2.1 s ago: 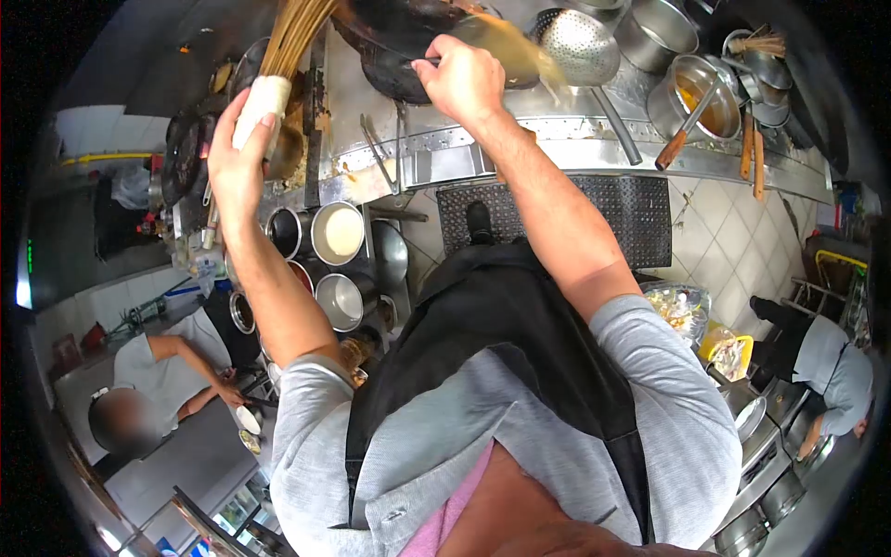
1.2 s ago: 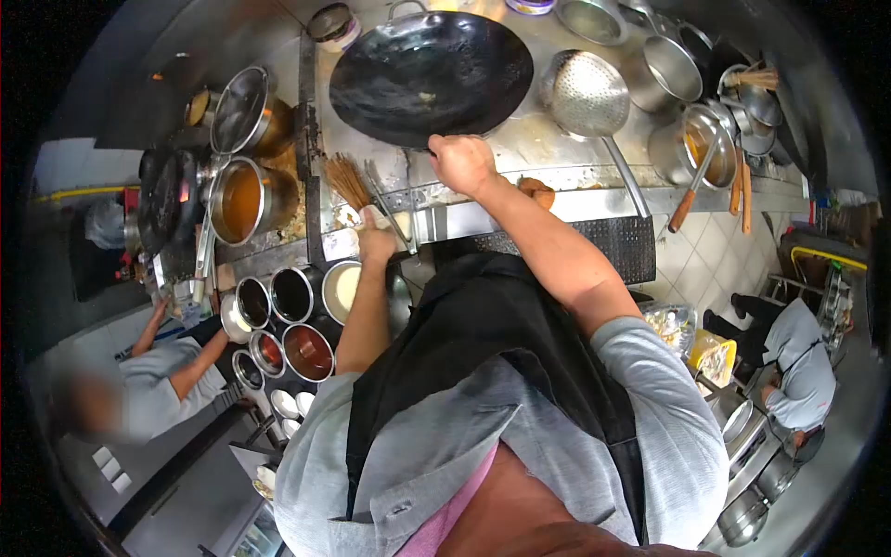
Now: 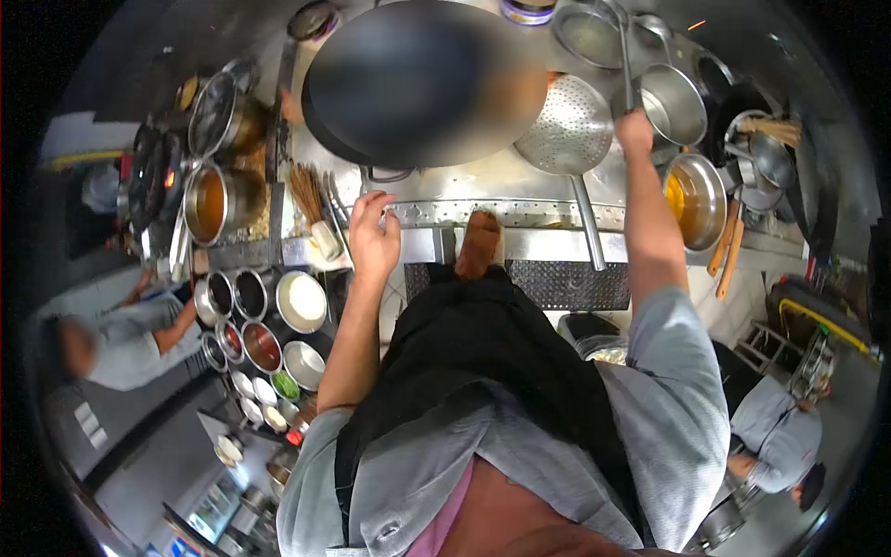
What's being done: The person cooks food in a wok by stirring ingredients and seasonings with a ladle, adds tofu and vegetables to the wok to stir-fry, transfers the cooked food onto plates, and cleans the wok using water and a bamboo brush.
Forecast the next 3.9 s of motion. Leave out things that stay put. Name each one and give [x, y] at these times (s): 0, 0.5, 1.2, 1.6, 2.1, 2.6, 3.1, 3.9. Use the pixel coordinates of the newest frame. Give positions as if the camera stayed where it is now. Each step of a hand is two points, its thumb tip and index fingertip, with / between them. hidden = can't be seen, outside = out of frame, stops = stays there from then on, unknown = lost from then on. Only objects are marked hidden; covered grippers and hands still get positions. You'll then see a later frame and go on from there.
long steel ladle with wooden handle: [626, 67] [621, 83] [509, 215] [607, 71] [617, 72] [597, 122] [447, 227] [696, 270]
left hand: [390, 215]/[391, 199] [398, 215]/[398, 199] [398, 191]/[397, 175] [369, 272]/[371, 259] [380, 291]/[381, 280] [395, 206]/[389, 182] [383, 221]/[379, 196] [329, 242]/[307, 240]
right hand: [625, 117]/[632, 116] [638, 108]/[630, 107] [549, 269]/[545, 238] [619, 140]/[628, 114] [638, 81]/[636, 83] [659, 170]/[622, 155] [499, 281]/[494, 255] [651, 302]/[662, 294]

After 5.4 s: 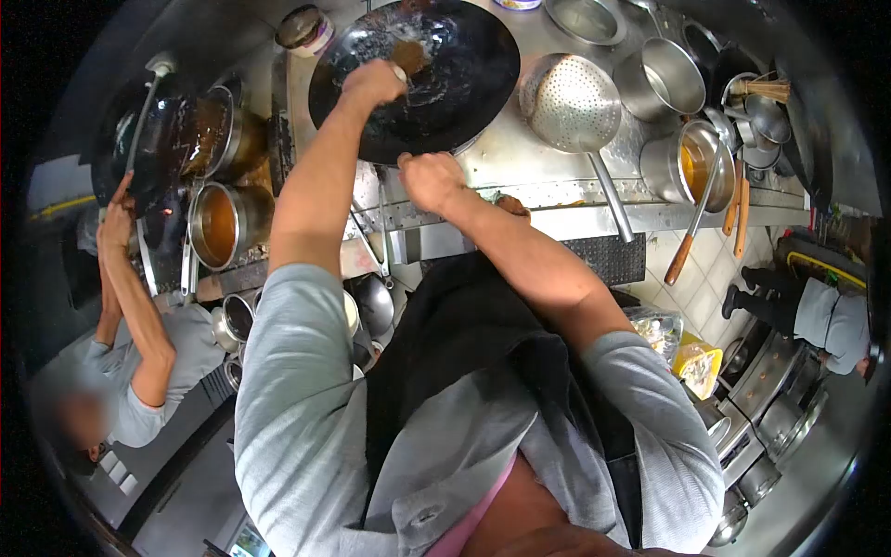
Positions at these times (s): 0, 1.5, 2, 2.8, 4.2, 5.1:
bamboo wok brush with white handle: [402, 63] [397, 120] [382, 68] [384, 130] [385, 101] [357, 20]
left hand: [396, 86]/[392, 76] [371, 144]/[383, 116] [373, 98]/[371, 84] [365, 158]/[363, 140] [369, 131]/[370, 116] [374, 45]/[352, 37]

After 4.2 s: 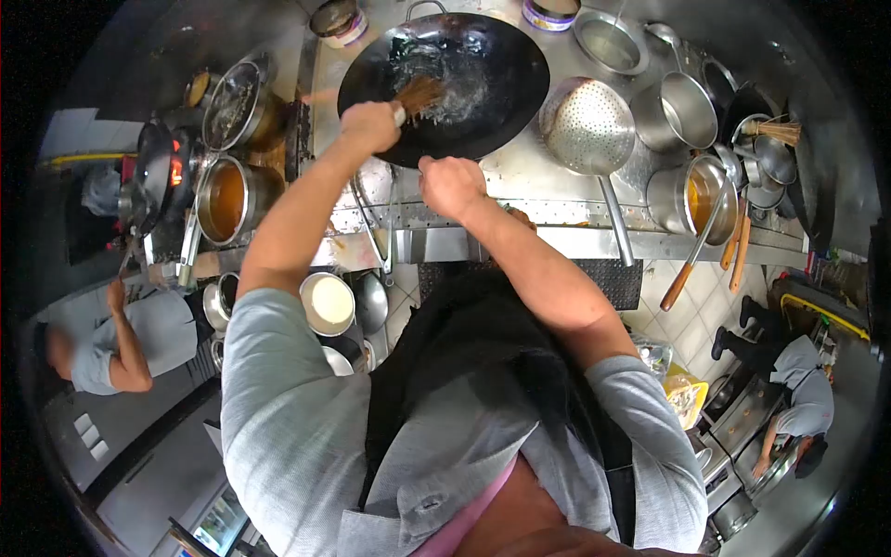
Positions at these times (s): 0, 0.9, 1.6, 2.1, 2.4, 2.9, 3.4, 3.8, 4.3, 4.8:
black wok: [444, 89] [438, 89] [439, 86] [440, 86] [447, 114] [477, 118] [477, 125] [436, 94] [436, 85] [432, 85]
bamboo wok brush with white handle: [412, 100] [395, 18] [480, 85] [422, 120] [335, 74] [289, 207] [258, 160] outside [430, 62] [421, 68]
left hand: [394, 127]/[396, 112] [409, 44]/[388, 33] [461, 112]/[463, 87] [393, 145]/[401, 125] [322, 123]/[310, 97] [328, 297]/[295, 274] [306, 256]/[255, 239] [303, 22]/[271, 9] [417, 92]/[404, 78] [416, 95]/[403, 80]
right hand: [432, 175]/[433, 175] [425, 178]/[434, 175] [430, 178]/[436, 177] [441, 178]/[443, 175] [463, 220]/[461, 216] [505, 232]/[520, 224] [489, 240]/[503, 240] [427, 185]/[427, 181] [410, 176]/[416, 175] [410, 177]/[419, 174]

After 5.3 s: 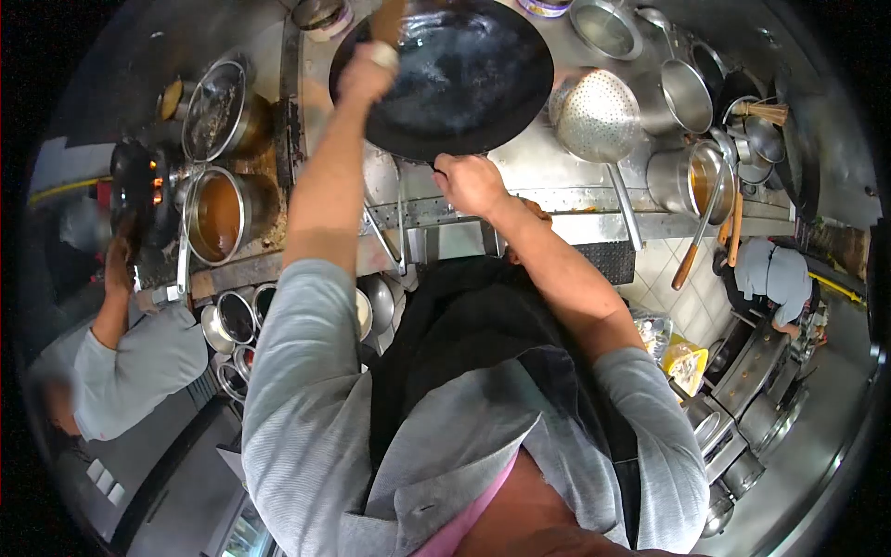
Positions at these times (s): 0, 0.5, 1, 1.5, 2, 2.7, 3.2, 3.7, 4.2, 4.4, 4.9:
bamboo wok brush with white handle: [386, 33] [352, 24] [311, 36] [345, 197] stops
steel bowl for chopped green vegetables: hidden hidden hidden hidden [513, 504] [513, 504] [513, 501] [452, 488] [475, 116] [428, 41] [454, 298]
left hand: [397, 68]/[374, 57] [367, 46]/[342, 32] [319, 61]/[297, 55] [368, 237]/[341, 224] [487, 362]/[480, 359] [541, 446]/[538, 441] [521, 495]/[517, 490] [469, 500]/[471, 491] [492, 404]/[485, 399] [505, 402]/[497, 399] [517, 406]/[510, 401]
right hand: [437, 177]/[446, 174] [441, 176]/[451, 174] [436, 175]/[444, 171] [450, 211]/[440, 189] [506, 313]/[492, 312] [502, 348]/[497, 340] [497, 367]/[496, 358] [478, 454]/[478, 447] [492, 98]/[503, 94] [455, 19]/[457, 22] [496, 43]/[504, 36]

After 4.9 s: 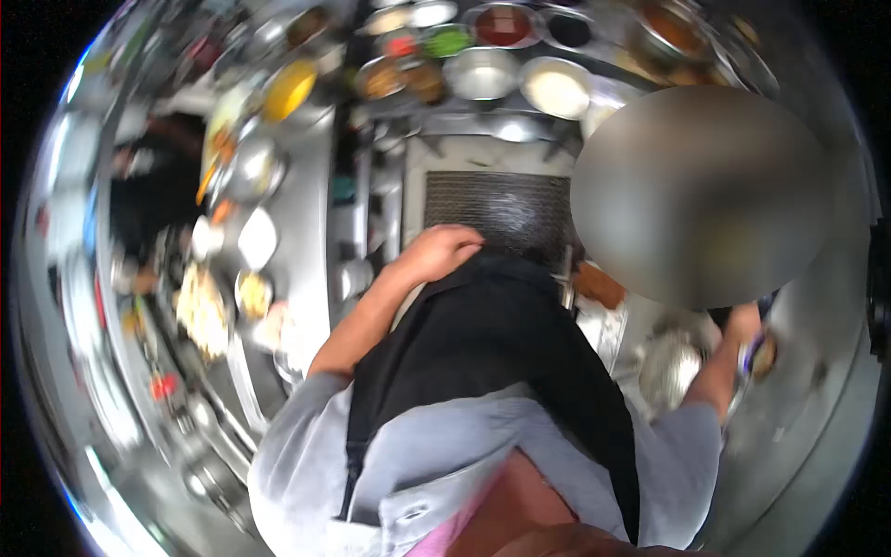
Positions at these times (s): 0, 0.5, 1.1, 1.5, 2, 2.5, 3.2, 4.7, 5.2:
long steel ladle with wooden handle: [588, 470] [588, 470] [588, 470] [588, 470] [588, 470] [564, 447] [705, 227] [709, 164] [731, 200]
steel bowl for chopped green vegetables: [624, 206] [425, 189] [282, 292] stops
steel bowl for tofu cubes: [253, 294] [253, 294] [251, 300] [235, 295] [398, 201] [568, 513] [605, 442] [757, 288] [683, 430]
left hand: [477, 249]/[479, 242] [318, 276]/[323, 272] [257, 318]/[261, 321] [236, 318]/[230, 319] [349, 203]/[356, 170] [555, 460]/[587, 451] [657, 205]/[673, 194] [644, 136]/[667, 130] [702, 172]/[715, 167]
right hand: [748, 300]/[750, 309] [455, 193]/[460, 193] [289, 260]/[299, 259] [322, 222]/[327, 218] [430, 221]/[435, 212] [538, 525]/[546, 522] [573, 460]/[577, 456] [761, 302]/[758, 309] [649, 447]/[642, 444]

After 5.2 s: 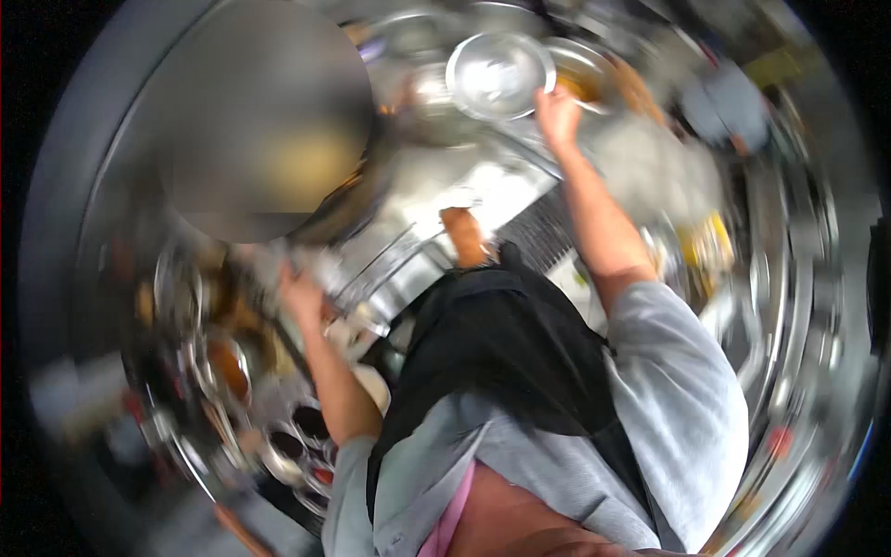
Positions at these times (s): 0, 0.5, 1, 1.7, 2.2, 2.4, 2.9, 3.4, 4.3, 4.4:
black wok: [311, 161] [311, 161] [311, 161] [311, 161] [325, 178] [328, 180] [342, 186] [333, 177] [320, 168] [319, 167]
long steel ladle with wooden handle: [301, 239] [356, 185] [358, 177] [315, 291] [317, 372] [320, 317] [344, 308] [353, 337] [298, 225] [305, 233]
steel bowl for tofu cubes: [500, 77] [686, 399] hidden hidden hidden hidden hidden hidden hidden hidden
folded orange cloth: [464, 235] [464, 235] [464, 235] [420, 214] [382, 225] [399, 244] [430, 254] [400, 225] [378, 208] [379, 208]
left hand: [307, 271]/[288, 261] [292, 254]/[283, 226] [357, 289]/[324, 276] [376, 342]/[345, 327] [347, 402]/[326, 368] [348, 339]/[326, 314] [374, 338]/[348, 315] [356, 369]/[333, 338] [321, 254]/[305, 238] [319, 264]/[305, 241]
right hand: [541, 89]/[544, 96] [673, 406]/[672, 401] [496, 221]/[495, 211] [414, 194]/[397, 208] [367, 214]/[363, 220] [388, 241]/[382, 246] [419, 252]/[413, 255] [386, 217]/[381, 222] [363, 203]/[363, 208] [361, 203]/[361, 207]

